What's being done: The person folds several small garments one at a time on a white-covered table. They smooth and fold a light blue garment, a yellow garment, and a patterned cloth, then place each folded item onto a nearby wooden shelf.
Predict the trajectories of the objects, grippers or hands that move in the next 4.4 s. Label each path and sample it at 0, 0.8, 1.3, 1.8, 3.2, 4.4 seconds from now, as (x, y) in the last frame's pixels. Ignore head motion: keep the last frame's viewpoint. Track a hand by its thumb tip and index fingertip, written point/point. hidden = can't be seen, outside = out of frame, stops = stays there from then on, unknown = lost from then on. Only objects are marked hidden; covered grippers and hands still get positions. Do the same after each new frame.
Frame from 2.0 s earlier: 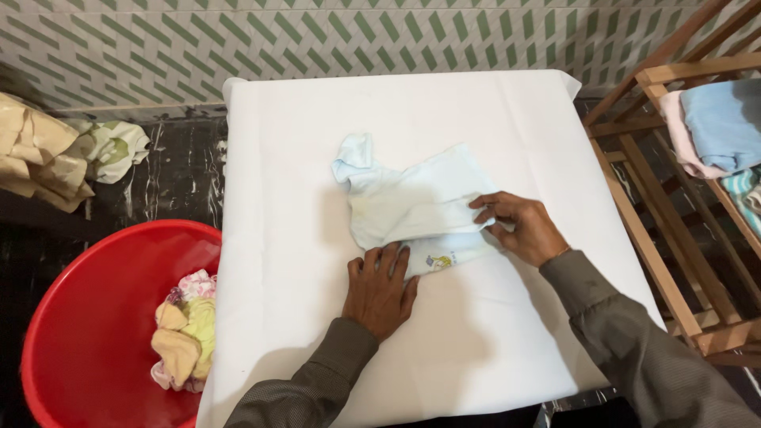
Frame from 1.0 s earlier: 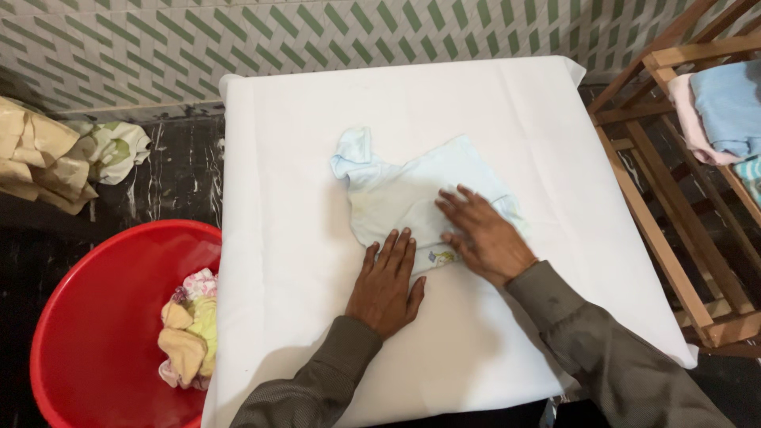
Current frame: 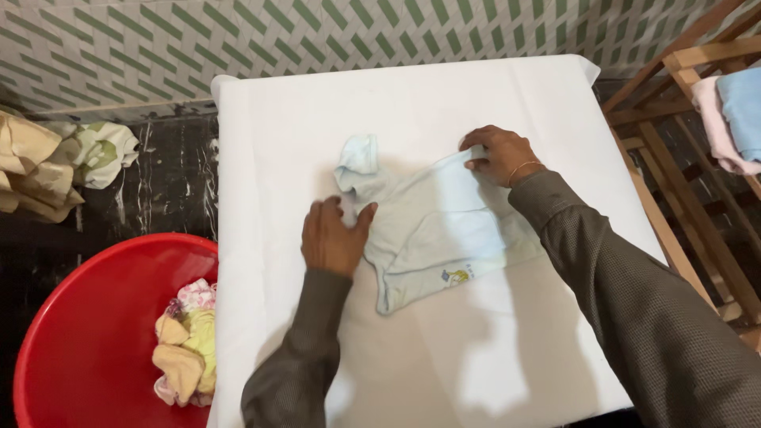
light blue baby shirt: (438, 228) (439, 229) (439, 241) (435, 238) (437, 243) (442, 247)
left hand: (370, 211)/(339, 205) (372, 197)/(352, 177) (386, 218)/(363, 199) (382, 241)/(364, 223) (394, 229)/(386, 221) (378, 223)/(385, 214)
right hand: (466, 171)/(463, 153) (484, 168)/(481, 160) (507, 193)/(502, 186) (506, 204)/(505, 201) (439, 313)/(439, 293) (473, 313)/(463, 292)

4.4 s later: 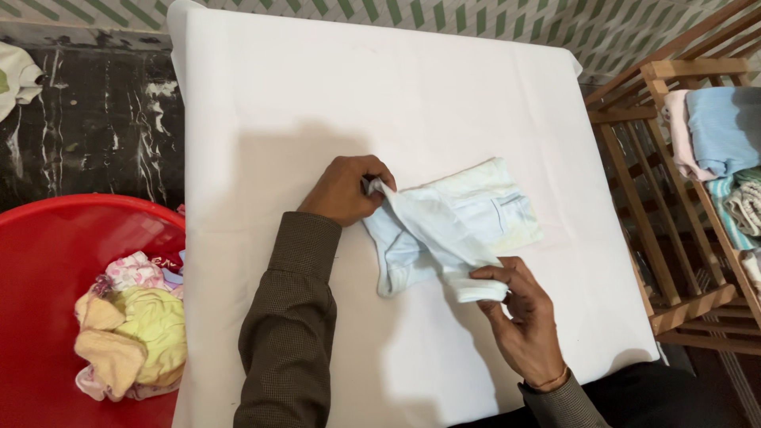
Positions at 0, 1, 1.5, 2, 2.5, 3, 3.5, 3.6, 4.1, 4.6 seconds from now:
light blue baby shirt: (449, 232) (448, 224) (446, 226) (451, 227) (450, 226) (465, 226) (422, 233) (416, 226) (416, 229) (407, 227)
left hand: (379, 200)/(388, 191) (380, 192)/(387, 198) (423, 222)/(408, 205) (407, 214)/(419, 212) (416, 188)/(411, 179) (441, 205)/(462, 207) (387, 142)/(431, 183) (396, 152)/(421, 184) (382, 191)/(387, 182) (387, 201)/(382, 188)
right hand: (474, 300)/(469, 280) (504, 202)/(500, 208) (471, 216)/(475, 184) (497, 197)/(510, 166) (497, 198)/(524, 191) (502, 193)/(520, 184) (435, 232)/(442, 205) (420, 239)/(425, 208) (463, 252)/(450, 227) (407, 245)/(418, 205)

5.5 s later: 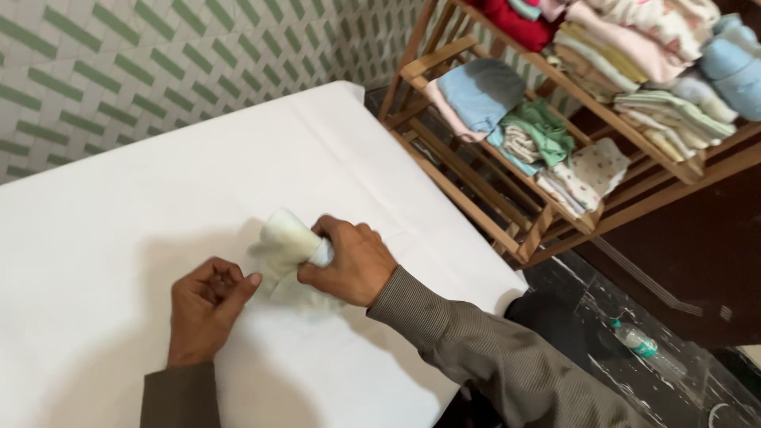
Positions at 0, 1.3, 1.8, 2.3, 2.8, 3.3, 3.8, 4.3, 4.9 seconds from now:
light blue baby shirt: (291, 256) (620, 82) outside (716, 38) (693, 36) (697, 39) (682, 38) outside hidden
left hand: (256, 274)/(249, 286) (587, 73)/(605, 61) outside (694, 13)/outside (705, 8)/(688, 1) (701, 29)/(688, 30) (703, 37)/(694, 22) (697, 24)/outside (248, 289)/(248, 276)
right hand: (308, 279)/(320, 251) (609, 145)/(615, 78) (745, 45)/outside (743, 81)/(738, 58) (704, 25)/(686, 24) (692, 31)/(669, 23) (695, 28)/(671, 22) outside (271, 294)/(240, 267)

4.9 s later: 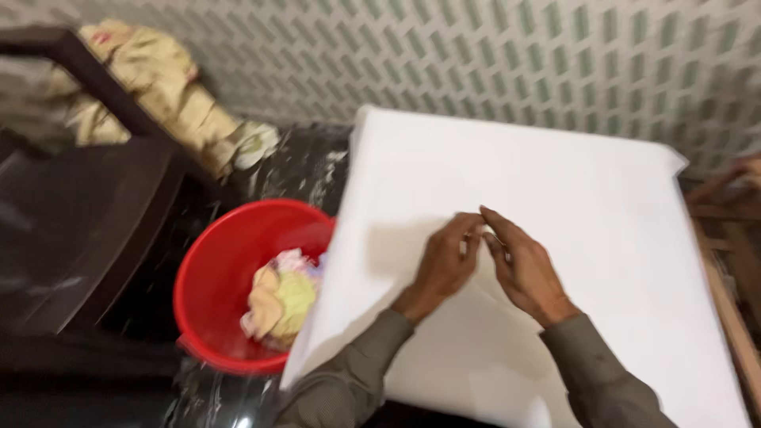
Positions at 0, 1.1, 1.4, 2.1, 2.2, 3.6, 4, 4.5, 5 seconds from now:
yellow baby shirt: (295, 300) (301, 292) (269, 254) (472, 248) (487, 260) (582, 265) (564, 272) (571, 262) (562, 261)
left hand: (482, 225)/(486, 219) (292, 264)/(288, 265) (246, 238)/(251, 237) (459, 175)/(461, 178) (475, 204)/(480, 198) (538, 200)/(561, 209) (502, 216)/(499, 210) (484, 246)/(490, 231) (514, 282)/(521, 264)
right hand: (490, 241)/(485, 211) (384, 265)/(390, 237) (390, 260)/(391, 235) (471, 272)/(459, 270) (505, 267)/(491, 268) (556, 291)/(555, 282) (608, 273)/(586, 269) (623, 280)/(632, 267) (566, 304)/(561, 289)

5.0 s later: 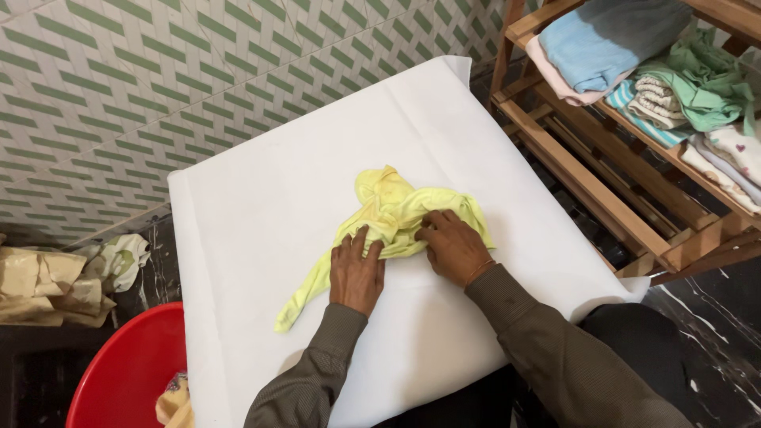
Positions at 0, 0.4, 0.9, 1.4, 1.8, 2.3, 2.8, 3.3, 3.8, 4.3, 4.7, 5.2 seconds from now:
yellow baby shirt: (386, 220) (387, 232) (377, 239) (357, 239) (349, 214) (340, 164) (359, 257) (359, 256) (352, 238) (407, 223) (365, 264) (387, 254)
left hand: (381, 257)/(376, 239) (375, 252)/(364, 229) (363, 235)/(362, 221) (328, 186)/(331, 181) (288, 157)/(282, 154) (224, 134)/(214, 129) (314, 353)/(318, 329) (325, 340)/(329, 330) (319, 303)/(322, 288) (333, 224)/(340, 215) (310, 306)/(300, 301) (333, 200)/(307, 188)
right hand: (431, 248)/(420, 237) (410, 243)/(420, 232) (433, 210)/(431, 208) (415, 232)/(426, 221) (436, 215)/(452, 203) (433, 117)/(440, 108) (455, 291)/(450, 278) (436, 304)/(436, 296) (461, 234)/(454, 223) (438, 62)/(419, 54) (369, 209)/(353, 196) (449, 201)/(454, 185)

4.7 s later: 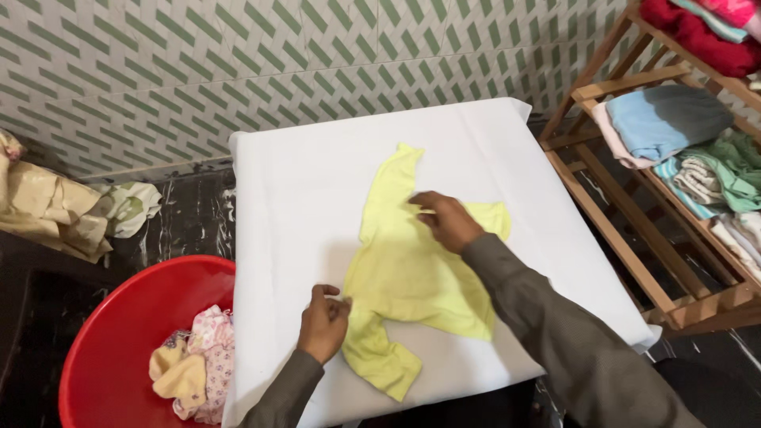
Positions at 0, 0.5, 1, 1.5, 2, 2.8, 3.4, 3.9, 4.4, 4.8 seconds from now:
yellow baby shirt: (410, 267) (426, 264) (419, 262) (409, 255) (398, 249) (410, 260) (402, 245) (404, 247) (423, 257) (399, 251)
left hand: (350, 295)/(336, 289) (387, 200)/(362, 184) (373, 181)/(366, 185) (359, 179)/(352, 186) (450, 239)/(439, 212) (401, 232)/(406, 228) (442, 266)/(445, 265) (466, 259)/(463, 255) (423, 248)/(414, 226) (457, 238)/(447, 233)
right hand: (425, 217)/(413, 202) (498, 228)/(504, 215) (492, 209)/(491, 214) (484, 204)/(488, 189) (474, 223)/(467, 199) (470, 246)/(467, 247) (471, 243)/(472, 241) (481, 243)/(479, 243) (474, 261)/(477, 258) (470, 247)/(473, 232)

